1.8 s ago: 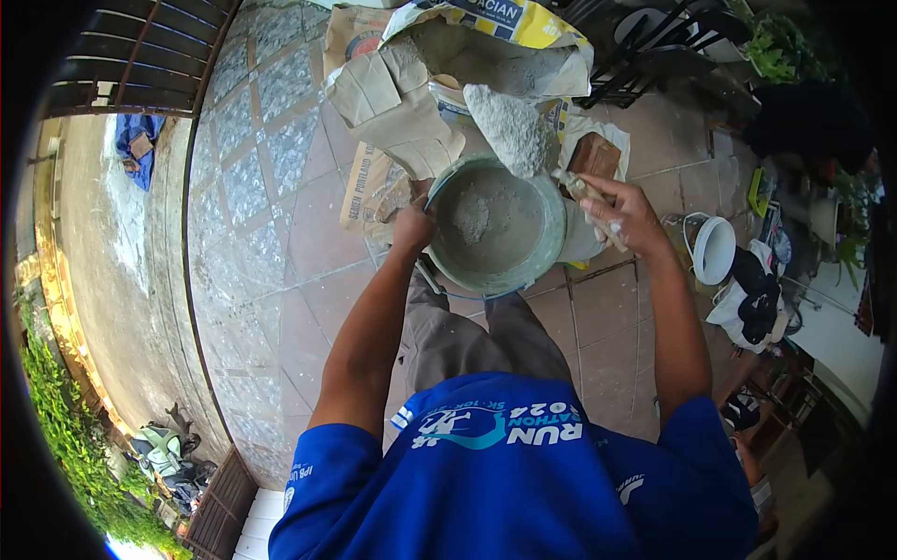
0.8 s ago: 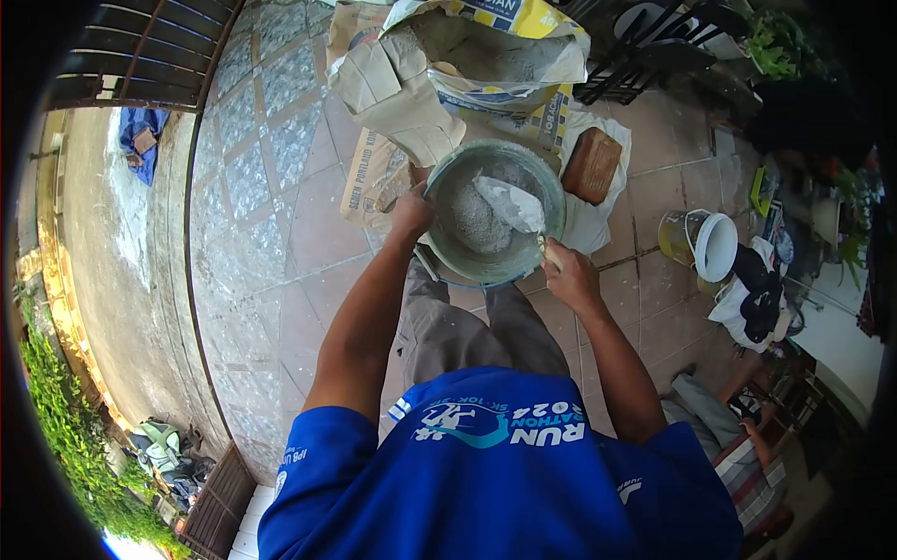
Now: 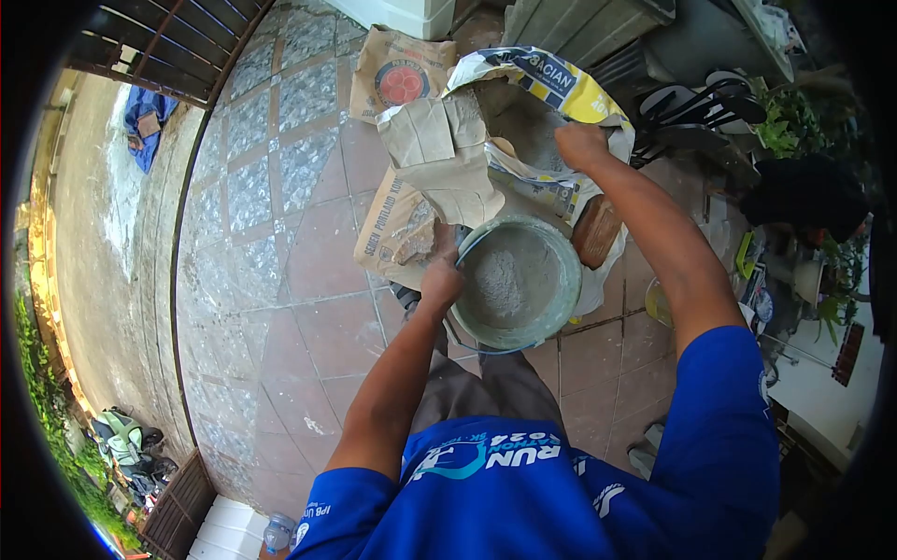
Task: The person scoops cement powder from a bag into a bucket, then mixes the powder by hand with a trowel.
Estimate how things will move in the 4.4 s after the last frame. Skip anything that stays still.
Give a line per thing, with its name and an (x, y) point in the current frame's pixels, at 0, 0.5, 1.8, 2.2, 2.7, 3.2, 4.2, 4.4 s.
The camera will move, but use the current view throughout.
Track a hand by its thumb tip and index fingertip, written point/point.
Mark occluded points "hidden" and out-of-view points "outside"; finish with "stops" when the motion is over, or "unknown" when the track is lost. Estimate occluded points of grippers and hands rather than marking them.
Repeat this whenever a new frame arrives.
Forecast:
metal trowel with wooden handle: (560, 189) (530, 142) (547, 300) (541, 302) (562, 292) (563, 243) (558, 143) (579, 151)
right hand: (569, 146)/(570, 145) (545, 154)/(545, 155) (566, 329)/(562, 318) (561, 328)/(557, 319) (594, 332)/(589, 316) (571, 144)/(569, 141) (594, 171)/(589, 162) (612, 193)/(608, 175)

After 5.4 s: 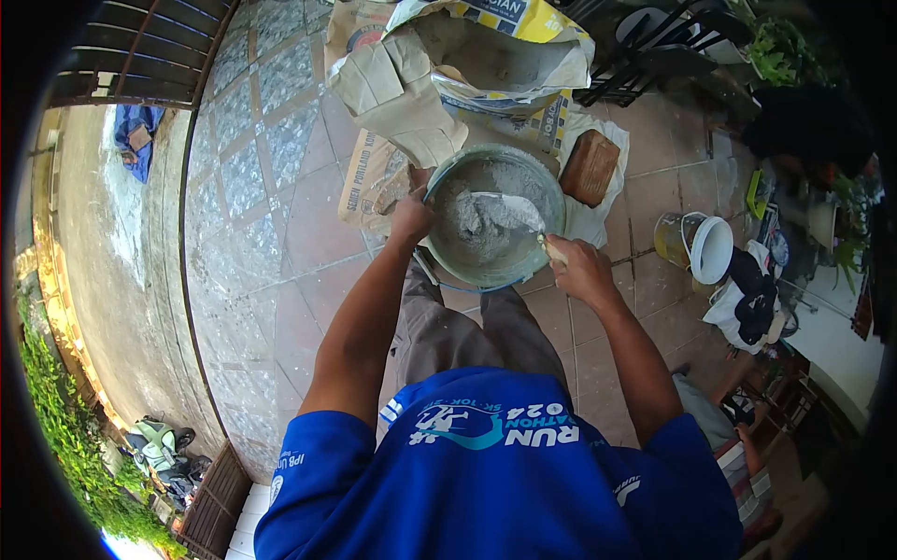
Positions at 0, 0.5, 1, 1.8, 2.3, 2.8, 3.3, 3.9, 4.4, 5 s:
metal trowel with wooden handle: (521, 217) (505, 224) (528, 218) (518, 108) (511, 60) (493, 67) (522, 69) (527, 221) (513, 205) (497, 201)
right hand: (557, 261)/(555, 234) (520, 252)/(519, 248) (572, 266)/(560, 241) (546, 63)/(544, 58) (526, 74)/(530, 68) (526, 77)/(526, 81) (572, 107)/(566, 97) (552, 268)/(556, 243) (540, 235)/(535, 230) (531, 229)/(527, 223)

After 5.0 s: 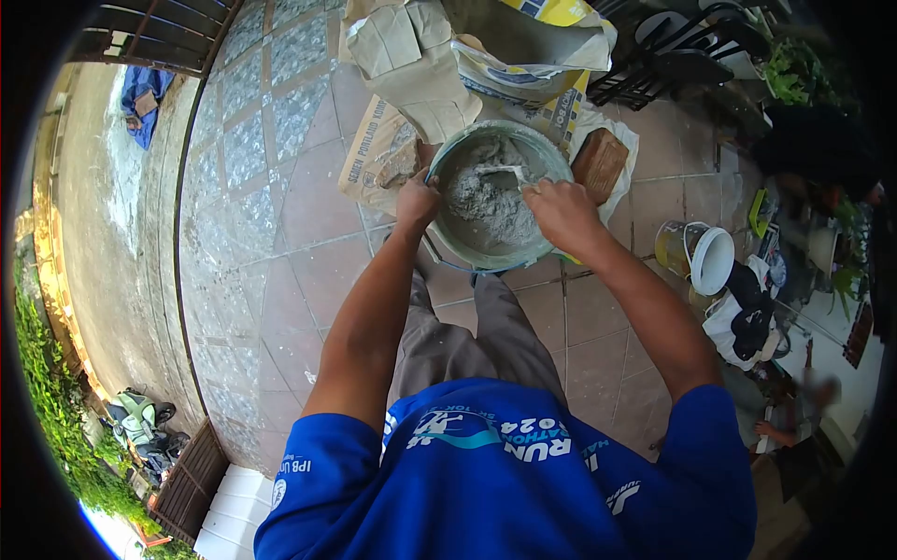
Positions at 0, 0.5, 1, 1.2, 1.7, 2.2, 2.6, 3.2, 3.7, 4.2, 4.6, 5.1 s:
metal trowel with wooden handle: (509, 172) (536, 206) (523, 194) (517, 210) (509, 199) (507, 197) (485, 191) (493, 186) (510, 210) (486, 197) (525, 206) (534, 210)
right hand: (542, 204)/(538, 198) (581, 251)/(575, 234) (556, 234)/(546, 218) (563, 266)/(551, 242) (541, 241)/(536, 217) (535, 230)/(534, 208) (508, 228)/(505, 208) (520, 217)/(516, 212) (545, 246)/(537, 236) (506, 228)/(502, 219) (563, 246)/(555, 232) (580, 263)/(567, 235)

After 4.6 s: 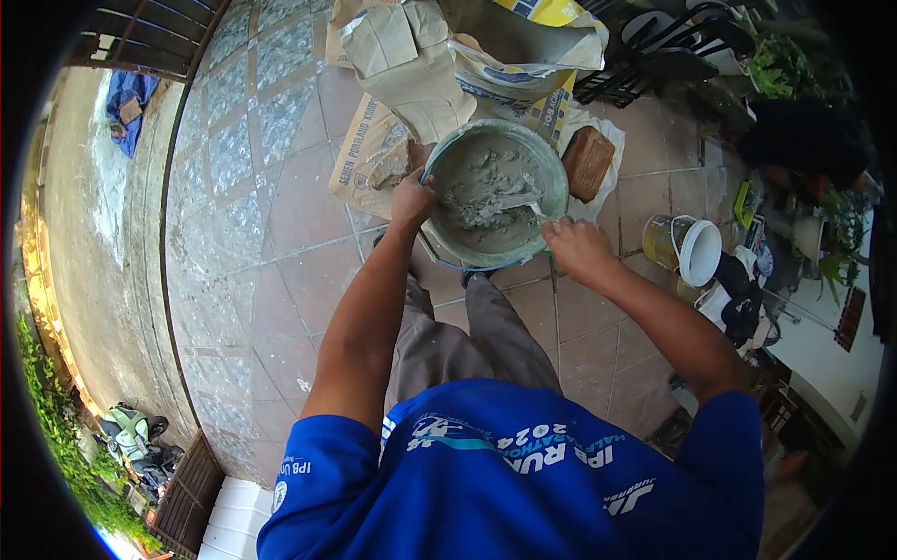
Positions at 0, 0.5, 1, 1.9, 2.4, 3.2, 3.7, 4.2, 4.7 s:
metal trowel with wooden handle: (523, 203) (532, 206) (521, 209) (514, 190) (477, 189) (546, 218) (574, 252) (584, 231) (547, 243)
right hand: (561, 241)/(552, 228) (579, 257)/(566, 230) (558, 255)/(553, 233) (536, 227)/(531, 207) (495, 222)/(490, 212) (584, 253)/(582, 238) (614, 282)/(609, 287) (614, 284)/(618, 265) (575, 270)/(578, 252)

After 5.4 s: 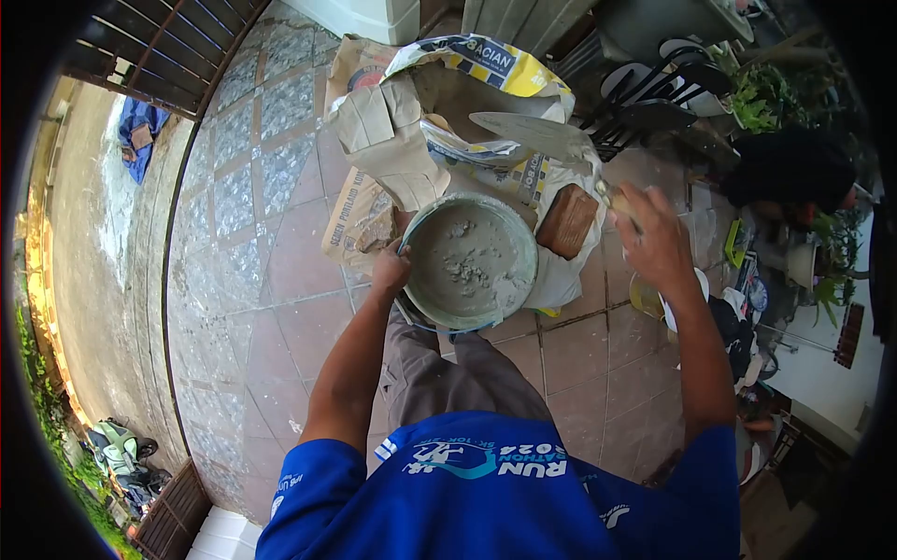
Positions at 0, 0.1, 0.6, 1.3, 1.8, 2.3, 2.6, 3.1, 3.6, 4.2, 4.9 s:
metal trowel with wooden handle: (563, 146) (535, 112) (487, 112) (468, 121) (487, 118) (511, 175) (486, 275) (486, 262) (519, 158) (476, 119) (506, 116)
right hand: (619, 216)/(625, 188) (581, 150)/(586, 129) (500, 128)/(503, 126) (490, 133)/(501, 129) (524, 133)/(524, 140) (561, 214)/(555, 206) (509, 307)/(512, 296) (504, 307)/(509, 286) (566, 234)/(566, 198) (495, 127)/(502, 120) (544, 147)/(544, 137)

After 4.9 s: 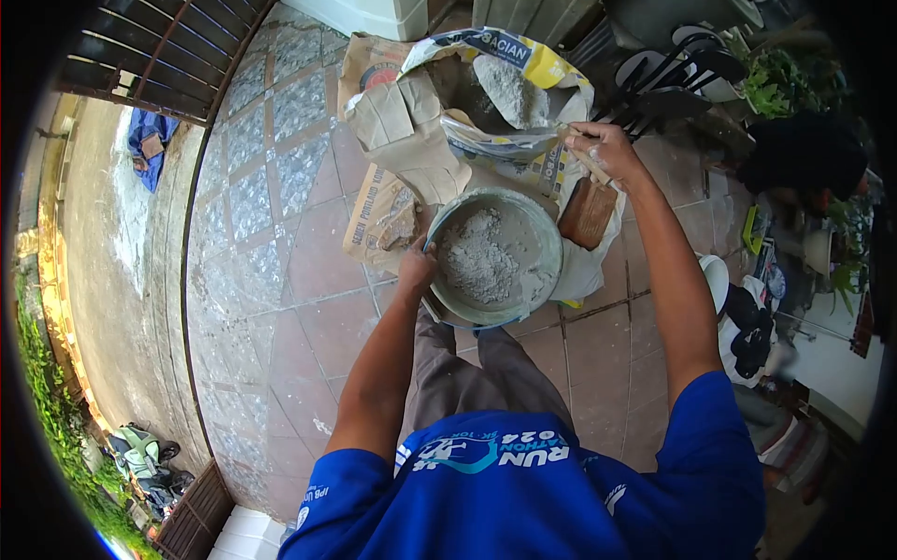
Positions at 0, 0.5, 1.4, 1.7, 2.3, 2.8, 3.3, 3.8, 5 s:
metal trowel with wooden handle: (527, 109) (542, 258) (528, 258) (522, 256) (514, 239) (508, 241) (494, 246) (514, 227) (510, 296)
right hand: (567, 139)/(565, 129) (573, 297)/(572, 279) (567, 279)/(566, 273) (537, 271)/(537, 266) (546, 260)/(547, 254) (541, 262)/(540, 259) (526, 268)/(527, 264) (542, 259)/(545, 255) (557, 327)/(548, 329)

